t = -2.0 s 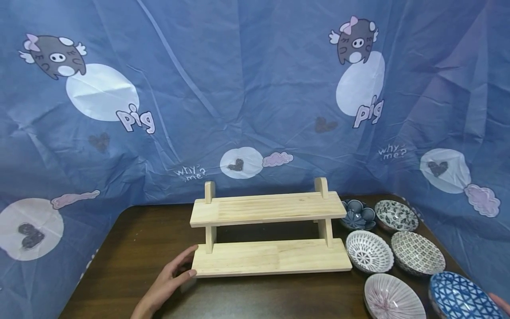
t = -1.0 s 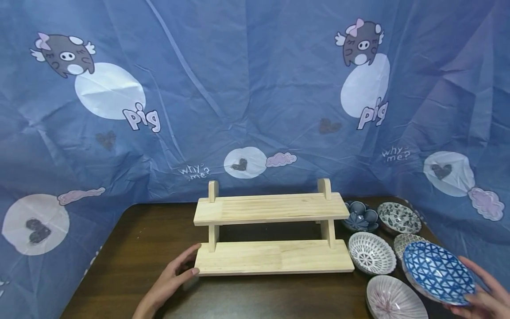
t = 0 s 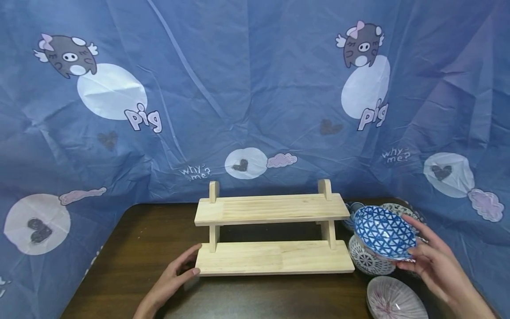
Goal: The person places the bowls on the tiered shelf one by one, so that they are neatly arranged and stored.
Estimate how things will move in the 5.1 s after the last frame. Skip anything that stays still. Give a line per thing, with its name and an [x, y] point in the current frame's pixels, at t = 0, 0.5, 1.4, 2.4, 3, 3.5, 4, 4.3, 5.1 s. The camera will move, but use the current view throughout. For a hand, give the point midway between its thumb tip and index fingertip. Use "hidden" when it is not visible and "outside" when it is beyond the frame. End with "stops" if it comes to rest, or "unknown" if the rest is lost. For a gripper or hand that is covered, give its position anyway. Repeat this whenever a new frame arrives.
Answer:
blue triangle-patterned bowl: [384, 233] [362, 220] [324, 204] [284, 196] [264, 195] [253, 194] [241, 194] [235, 195] [230, 196]
right hand: [396, 228] [374, 213] [336, 197] [298, 189] [279, 188] [268, 187] [256, 187] [251, 188] [244, 190]

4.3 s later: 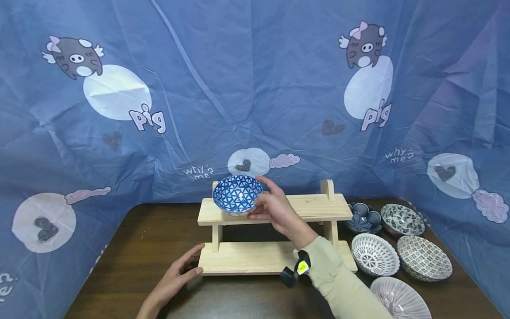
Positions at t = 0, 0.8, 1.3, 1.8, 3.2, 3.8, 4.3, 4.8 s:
right hand: [254, 188] [247, 190] [247, 190] [247, 190] [295, 195] [339, 207] [371, 224] [398, 241]

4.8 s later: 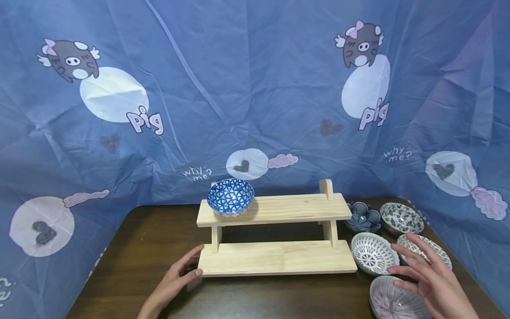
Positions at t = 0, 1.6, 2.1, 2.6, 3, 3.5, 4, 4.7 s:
right hand: [397, 240] [433, 290] unknown

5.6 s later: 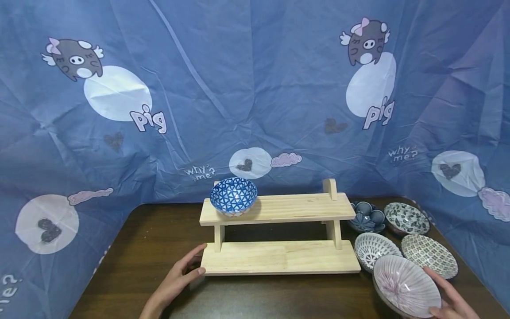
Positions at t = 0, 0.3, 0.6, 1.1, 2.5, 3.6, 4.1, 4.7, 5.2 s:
pink striped bowl: [406, 286] [403, 279] [397, 269] [385, 254] [340, 221] [320, 203] [309, 196] [298, 191] [292, 190]
right hand: [417, 280] [414, 271] [408, 263] [397, 249] [353, 215] [331, 196] [321, 190] [311, 187] [305, 186]

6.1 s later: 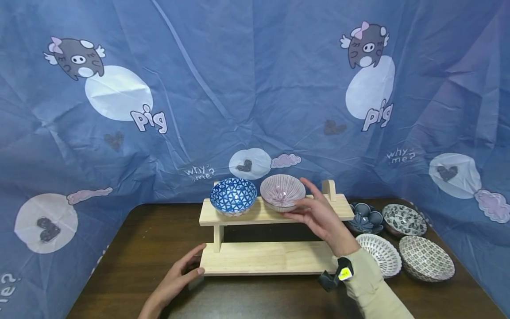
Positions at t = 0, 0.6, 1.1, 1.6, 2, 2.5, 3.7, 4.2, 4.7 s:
right hand: [295, 188] [294, 189] [294, 188] [301, 190] [308, 194] [318, 204] [366, 231] [389, 241] [414, 247]

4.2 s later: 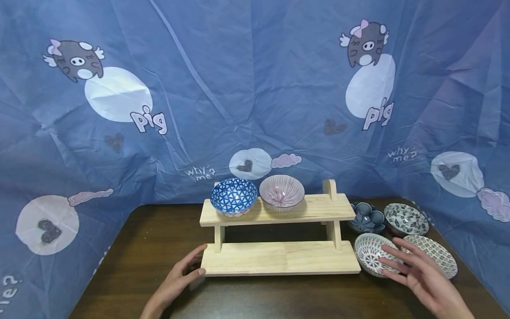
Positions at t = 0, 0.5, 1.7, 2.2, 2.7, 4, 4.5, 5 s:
right hand: [390, 240] [415, 247] unknown

